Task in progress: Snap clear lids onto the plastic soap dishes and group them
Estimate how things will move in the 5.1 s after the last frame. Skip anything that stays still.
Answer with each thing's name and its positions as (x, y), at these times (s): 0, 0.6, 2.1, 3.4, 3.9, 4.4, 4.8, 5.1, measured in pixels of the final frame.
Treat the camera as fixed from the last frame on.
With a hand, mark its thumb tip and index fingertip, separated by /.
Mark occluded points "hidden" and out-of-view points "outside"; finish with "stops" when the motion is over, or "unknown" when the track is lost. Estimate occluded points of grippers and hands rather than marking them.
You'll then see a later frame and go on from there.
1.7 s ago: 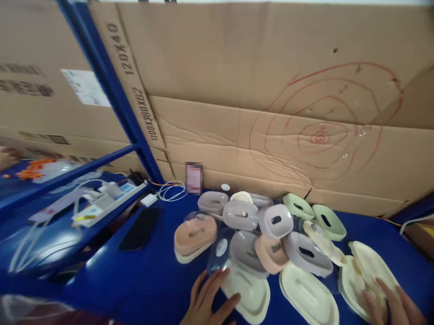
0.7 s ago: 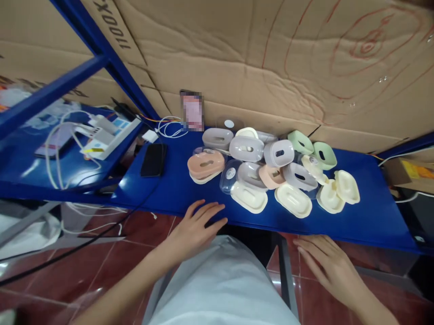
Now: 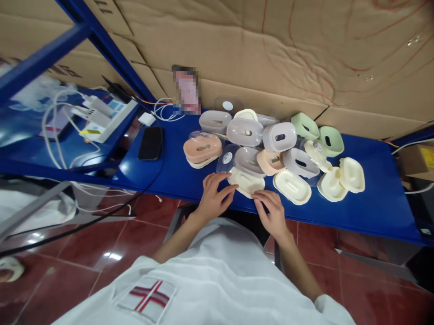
lavender slotted soap dish: (249, 161) (249, 161) (239, 182) (238, 185) (297, 187) (371, 189) stops
clear lid with sticker: (227, 158) (227, 158) (227, 158) (239, 184) (298, 185) (373, 187) stops
peach slotted soap dish: (203, 148) (203, 148) (203, 148) (203, 148) (201, 151) (213, 169) (236, 177) (229, 178)
cream soap dish base: (200, 163) (200, 163) (200, 163) (200, 163) (202, 165) (211, 178) (223, 185) (227, 190)
left hand: (230, 192)/(237, 188) (209, 185)/(215, 180) (224, 199)/(233, 193) (231, 202)/(239, 189) (203, 168)/(198, 157) (206, 181)/(203, 173) (220, 193)/(218, 172) (219, 193)/(223, 178)
right hand: (256, 202)/(250, 198) (269, 200)/(264, 194) (245, 203)/(236, 197) (247, 203)/(244, 184) unknown

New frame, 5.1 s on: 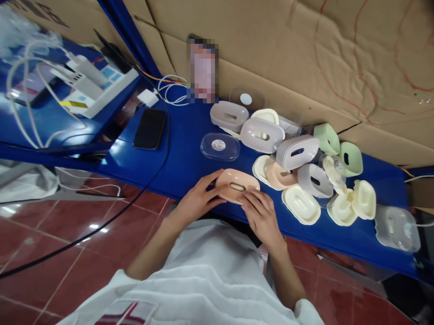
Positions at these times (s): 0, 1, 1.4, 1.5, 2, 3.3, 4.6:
peach slotted soap dish: (237, 185) (234, 186) (232, 188) (233, 188) (207, 163) (187, 139) (187, 139)
clear lid with sticker: (220, 146) (236, 184) (233, 187) (233, 187) (208, 160) (185, 136) (185, 136)
peach slotted soap dish: (281, 175) (281, 175) (281, 175) (281, 175) (281, 175) (235, 183) (231, 182)
clear lid with sticker: hidden hidden hidden hidden hidden (278, 170) (233, 179)
left hand: (223, 199)/(230, 184) (225, 199)/(234, 184) (221, 201)/(225, 186) (222, 201)/(225, 186) (203, 178)/(199, 162) (222, 195)/(227, 187) (221, 196)/(225, 179)
right hand: (245, 207)/(236, 197) (244, 205)/(246, 188) (246, 207)/(239, 193) (246, 207)/(239, 193) (252, 200)/(259, 182) (251, 208)/(249, 196) (253, 192)/(257, 174)

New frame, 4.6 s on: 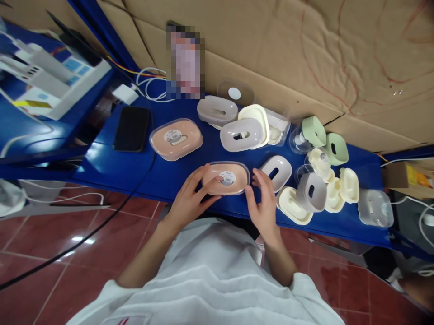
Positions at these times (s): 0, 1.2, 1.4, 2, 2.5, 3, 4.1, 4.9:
peach slotted soap dish: (226, 180) (228, 179) (226, 180) (180, 168) stops
clear lid with sticker: (227, 177) (231, 177) (228, 179) (180, 165) stops
lavender slotted soap dish: (241, 135) (241, 135) (241, 135) (241, 135) (241, 135) (230, 161) (222, 188) (224, 186)
cream soap dish base: (256, 119) (256, 119) (256, 119) (259, 124) (258, 191) (219, 198) hidden hidden
clear lid with sticker: hidden hidden hidden hidden (258, 139) (258, 139) (246, 155) (224, 185)
left hand: (216, 195)/(220, 178) (220, 195)/(223, 176) (216, 196)/(220, 178) (179, 189)/(172, 174) (224, 197)/(238, 186) (208, 212)/(214, 205) (216, 202)/(217, 191) (214, 200)/(218, 183)
right hand: (248, 188)/(251, 170) (239, 194)/(234, 177) (238, 195)/(231, 180) (276, 128)/(277, 128) (279, 188)/(278, 182) (232, 181)/(230, 171) (262, 160)/(259, 156) (232, 200)/(224, 187)

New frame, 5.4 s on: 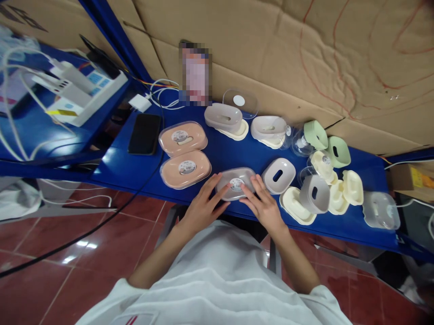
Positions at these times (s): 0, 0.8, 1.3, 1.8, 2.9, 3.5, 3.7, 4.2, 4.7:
lavender slotted soap dish: (236, 185) (222, 148) stops
clear lid with sticker: (237, 183) (222, 146) stops
lavender slotted soap dish: (223, 117) (222, 117) (226, 180) (224, 191) (230, 192) (233, 187) (233, 187) (237, 194) (237, 193)
cream soap dish base: (236, 131) (236, 131) (236, 131) (229, 124) hidden hidden hidden hidden hidden
clear lid with sticker: (239, 101) (239, 101) (239, 101) (239, 101) (239, 101) (234, 107) (242, 126) (237, 191) (237, 192)
left hand: (226, 201)/(231, 184) (217, 199)/(227, 191) (221, 199)/(225, 188) (215, 206)/(221, 199) (219, 207)/(230, 200) (225, 203)/(231, 197) (222, 202)/(228, 194) (223, 204)/(226, 182) (222, 203)/(228, 187)
right hand: (243, 200)/(240, 186) (236, 129)/(230, 120) (245, 195)/(234, 186) (239, 137)/(241, 135) (241, 209)/(231, 201) (250, 109)/(250, 102) (259, 142)/(250, 128) (233, 214)/(231, 193) (233, 214)/(227, 200)

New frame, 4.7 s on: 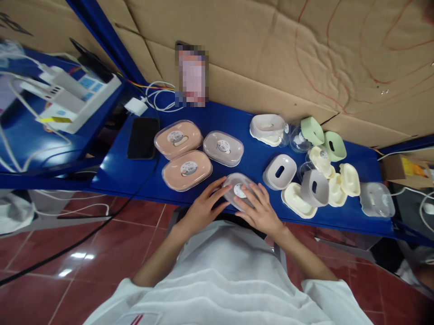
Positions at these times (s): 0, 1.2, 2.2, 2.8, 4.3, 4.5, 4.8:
lavender slotted soap dish: (240, 191) (251, 142) stops
clear lid with sticker: (240, 190) (251, 138) stops
lavender slotted soap dish: (279, 172) (248, 183) (249, 184) (248, 183) (247, 187) (246, 187) (244, 189)
clear lid with sticker: (305, 172) (305, 172) (305, 172) (305, 172) (247, 185) stops
lavender slotted soap dish: (315, 187) (315, 187) (315, 187) (302, 188) (278, 171) stops
left hand: (226, 202)/(232, 186) (244, 199)/(246, 194) (234, 196)/(243, 192) (232, 196)/(242, 191) (233, 202)/(237, 178) (233, 202)/(235, 177) (232, 204)/(233, 178)
right hand: (237, 212)/(231, 199) (284, 210)/(283, 197) (255, 207)/(243, 195) (294, 204)/(296, 195) (244, 204)/(243, 188) (242, 204)/(241, 187) (241, 206)/(238, 191)

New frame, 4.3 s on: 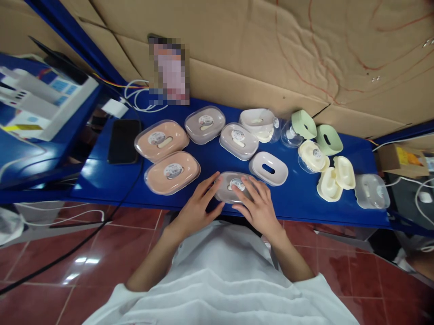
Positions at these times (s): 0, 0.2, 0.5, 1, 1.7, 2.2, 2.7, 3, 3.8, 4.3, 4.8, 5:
lavender slotted soap dish: (235, 188) (234, 188) (232, 190) (233, 190) (221, 163) stops
clear lid with sticker: (236, 185) (235, 186) (233, 187) (232, 188) (222, 160) stops
lavender slotted soap dish: (269, 168) (269, 168) (269, 168) (269, 168) (269, 168) (253, 194) (248, 192) (248, 192) (252, 191) (256, 191) (252, 191) (252, 191)
lavender slotted soap dish: (257, 120) (257, 120) (257, 120) (257, 120) (257, 120) (258, 118) (275, 139) (284, 165) (291, 169) stops
cream soap dish base: (263, 134) (263, 134) (263, 134) (263, 134) (263, 134) (263, 134) (263, 134) (263, 134) (252, 204) hidden hidden hidden
left hand: (222, 203)/(223, 178) (223, 203)/(222, 178) (221, 205)/(220, 179) (221, 204)/(220, 180) (224, 189)/(231, 174) (239, 208)/(246, 202) (234, 206)/(240, 201) (234, 206)/(240, 202) (238, 207)/(245, 202) (247, 209)/(252, 204) (240, 206)/(248, 202) (242, 206)/(247, 203)
right hand: (234, 205)/(232, 188) (232, 204)/(230, 188) (231, 207)/(227, 192) (232, 206)/(224, 195) (266, 184)/(265, 172) (265, 136)/(258, 127) (277, 159)/(276, 152) (274, 168)/(273, 159) (274, 209)/(266, 201) (266, 206)/(261, 192) (264, 203)/(258, 190) (271, 167)/(269, 155)

